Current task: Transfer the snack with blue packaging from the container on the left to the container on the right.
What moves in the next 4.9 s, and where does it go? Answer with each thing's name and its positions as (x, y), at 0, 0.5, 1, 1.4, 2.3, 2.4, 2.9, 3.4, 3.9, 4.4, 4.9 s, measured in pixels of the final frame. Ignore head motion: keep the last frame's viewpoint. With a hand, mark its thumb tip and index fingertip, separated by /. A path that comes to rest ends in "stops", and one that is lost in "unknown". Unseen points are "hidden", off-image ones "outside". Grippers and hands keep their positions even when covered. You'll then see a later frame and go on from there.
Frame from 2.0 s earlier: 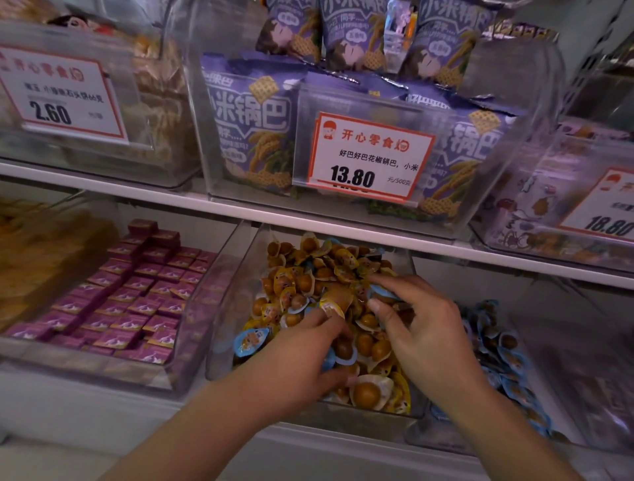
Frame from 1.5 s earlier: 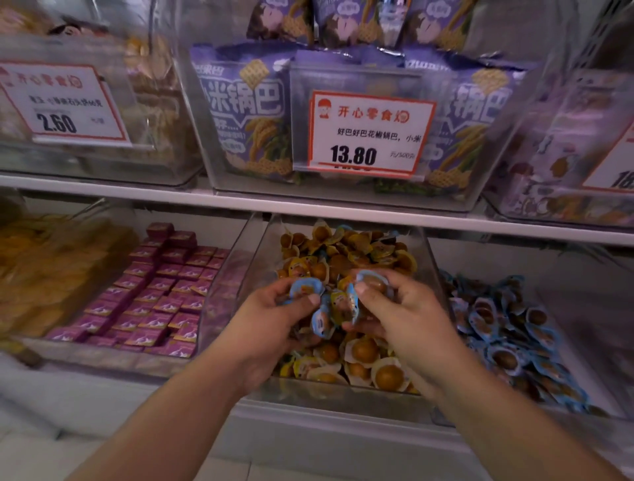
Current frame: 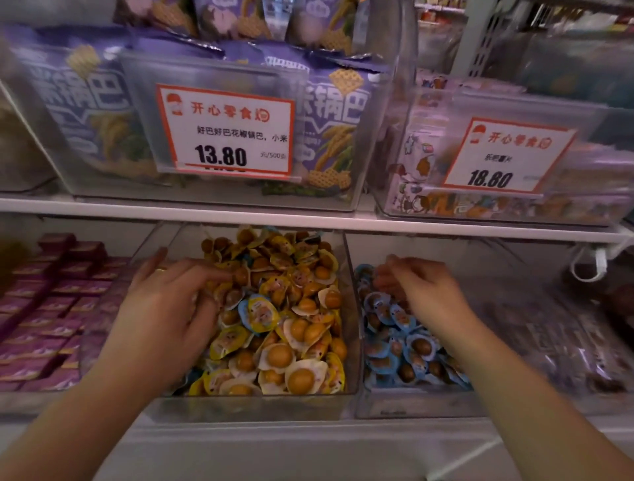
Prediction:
blue snack cup: (185, 381) (171, 349) (220, 301) (191, 315) (113, 292) (115, 293) (217, 319) (235, 336) (225, 316) (225, 281) (295, 297)
blue snack cup: hidden hidden hidden hidden hidden hidden hidden hidden (277, 286) (258, 295) (307, 292)
left hand: (205, 296)/(228, 283) (137, 339)/(159, 314) (108, 325)/(139, 303) (196, 321)/(199, 307) (148, 299)/(128, 283) (150, 302)/(131, 285) (221, 324)/(237, 304) (253, 336)/(244, 324) (231, 314)/(227, 313) (217, 276)/(229, 273) (304, 313)/(287, 261)
right hand: (388, 254)/(377, 273) (176, 358)/(167, 323) (224, 312)/(227, 309) (204, 328)/(198, 309) (248, 270)/(236, 241) (229, 291)/(217, 265) (261, 280)/(259, 255) (258, 305)/(272, 296) (256, 291)/(255, 291) (266, 279)/(262, 282) (267, 283)/(257, 284)

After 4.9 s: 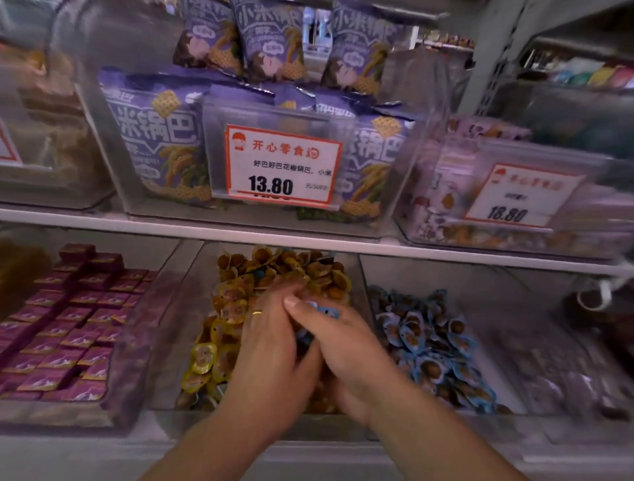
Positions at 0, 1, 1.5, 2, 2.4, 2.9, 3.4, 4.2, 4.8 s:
blue snack cup: hidden (277, 332) (287, 319) (329, 304) (345, 322) (343, 319) (346, 319) (288, 304) (281, 328)
yellow snack cup: hidden hidden hidden hidden hidden hidden (310, 298) (252, 304) (261, 282)
left hand: (321, 332)/(307, 280) (275, 339)/(278, 322) (282, 309)/(269, 314) (273, 288)/(285, 295) (313, 320)/(293, 275) (320, 307)/(306, 304) (328, 317)/(325, 304) (273, 316)/(279, 285) (262, 283)/(271, 271)
right hand: (288, 301)/(277, 302) (331, 332)/(317, 319) (314, 309)/(308, 309) (317, 305)/(312, 287) (337, 321)/(334, 301) (335, 317)/(333, 299) (337, 316)/(336, 300) (290, 271)/(249, 287) (268, 292)/(253, 285)

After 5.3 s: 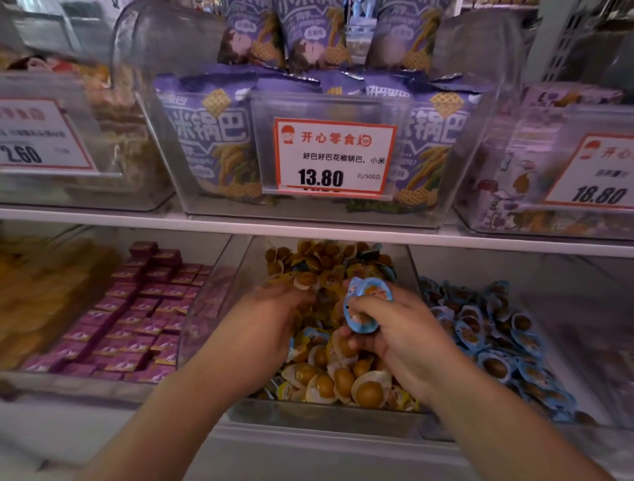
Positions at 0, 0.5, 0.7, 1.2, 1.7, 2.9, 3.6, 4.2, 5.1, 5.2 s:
blue snack cup: (366, 303) (373, 313) (370, 315) (401, 313) (460, 312) hidden hidden hidden hidden hidden
blue snack cup: (295, 347) (287, 315) (347, 306) (398, 323) (458, 327) hidden hidden hidden hidden hidden
blue snack cup: hidden hidden hidden hidden hidden hidden (407, 307) (385, 293) (387, 286) (388, 284)
blue snack cup: hidden hidden hidden hidden hidden hidden (327, 291) (316, 306) (339, 294) (342, 291)
left hand: (288, 315)/(319, 289) (297, 310)/(298, 305) (353, 304)/(345, 293) (328, 325)/(325, 322) (414, 289)/(415, 277) (397, 289)/(389, 258) (323, 340)/(336, 320) (324, 314)/(322, 297) (338, 297)/(336, 279) (337, 291)/(338, 272)
right hand: (348, 299)/(342, 289) (354, 302)/(350, 299) (357, 280)/(336, 294) (383, 295)/(370, 284) (440, 296)/(423, 288) (409, 302)/(396, 285) (404, 306)/(389, 288) (337, 326)/(337, 304) (386, 292)/(368, 269) (389, 291)/(373, 271)

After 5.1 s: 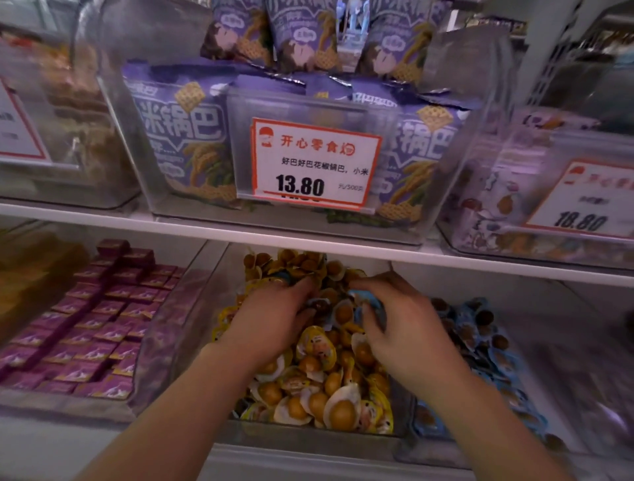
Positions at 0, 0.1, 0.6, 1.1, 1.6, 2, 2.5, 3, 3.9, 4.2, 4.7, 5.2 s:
blue snack cup: (366, 300) (367, 298) (389, 302) (395, 294) (443, 325) (483, 342) hidden hidden hidden hidden hidden hidden
blue snack cup: (317, 305) (320, 303) (336, 310) (322, 297) (428, 333) (452, 369) hidden hidden hidden hidden hidden hidden
left hand: (315, 309)/(315, 289) (315, 303)/(317, 283) (345, 331)/(343, 291) (320, 279)/(330, 281) (448, 334)/(442, 304) (483, 403)/(494, 311) (351, 319)/(352, 294) (346, 345)/(330, 338) (333, 321)/(327, 310) (323, 295)/(326, 291) (336, 320)/(347, 302) (387, 336)/(380, 311)
right hand: (364, 306)/(347, 282) (367, 306)/(352, 284) (385, 305)/(377, 285) (390, 297)/(384, 278) (440, 291)/(409, 294) (447, 327)/(429, 319) (451, 308)/(441, 308) (380, 352)/(371, 314) stops

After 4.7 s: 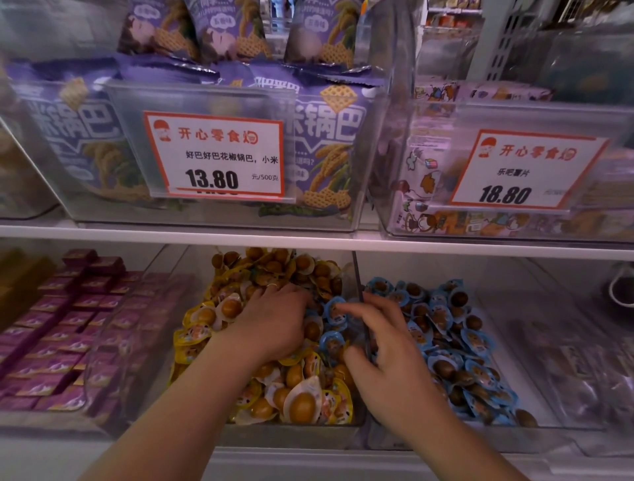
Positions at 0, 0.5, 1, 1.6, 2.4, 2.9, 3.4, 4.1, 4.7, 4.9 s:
blue snack cups: (334, 329) (339, 321) (334, 338) (239, 281) (120, 306) (463, 331) hidden hidden hidden hidden
left hand: (306, 314)/(318, 294) (353, 325)/(347, 301) (342, 352)/(344, 329) (264, 259)/(280, 259) (276, 316)/(271, 275) (350, 395)/(354, 346) (297, 342)/(292, 349) (315, 281)/(319, 271) (339, 313)/(338, 294) (297, 306)/(301, 298)
right hand: (343, 343)/(331, 306) (346, 344)/(332, 306) (346, 343)/(330, 306) (345, 301)/(336, 281) (268, 285)/(242, 280) (444, 299)/(439, 296) (415, 304)/(406, 296) (348, 315)/(341, 297) (372, 303)/(357, 292) (370, 302)/(358, 290)

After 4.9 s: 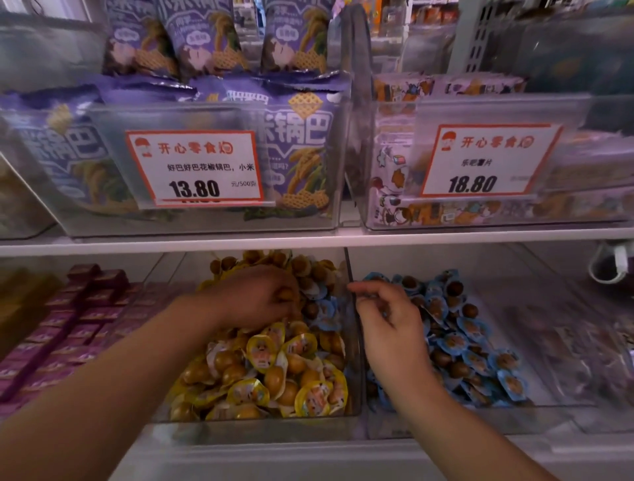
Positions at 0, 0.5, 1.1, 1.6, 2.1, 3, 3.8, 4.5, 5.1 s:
blue snack cups: (320, 303) (296, 292) (273, 279) (257, 270) (239, 341) (256, 341) (238, 349) (251, 306) (398, 314)
left hand: (294, 306)/(298, 298) (224, 316)/(223, 295) (196, 309)/(216, 304) (208, 316)/(207, 302) (251, 332)/(255, 307) (248, 339)/(246, 320) (223, 356)/(217, 351) (246, 289)/(257, 289) (399, 330)/(392, 268)
right hand: (363, 296)/(349, 286) (278, 296)/(273, 276) (306, 259)/(296, 283) (254, 243)/(249, 262) (277, 314)/(247, 306) (263, 374)/(261, 340) (232, 360)/(251, 320) (242, 330)/(239, 345) (368, 282)/(340, 280)

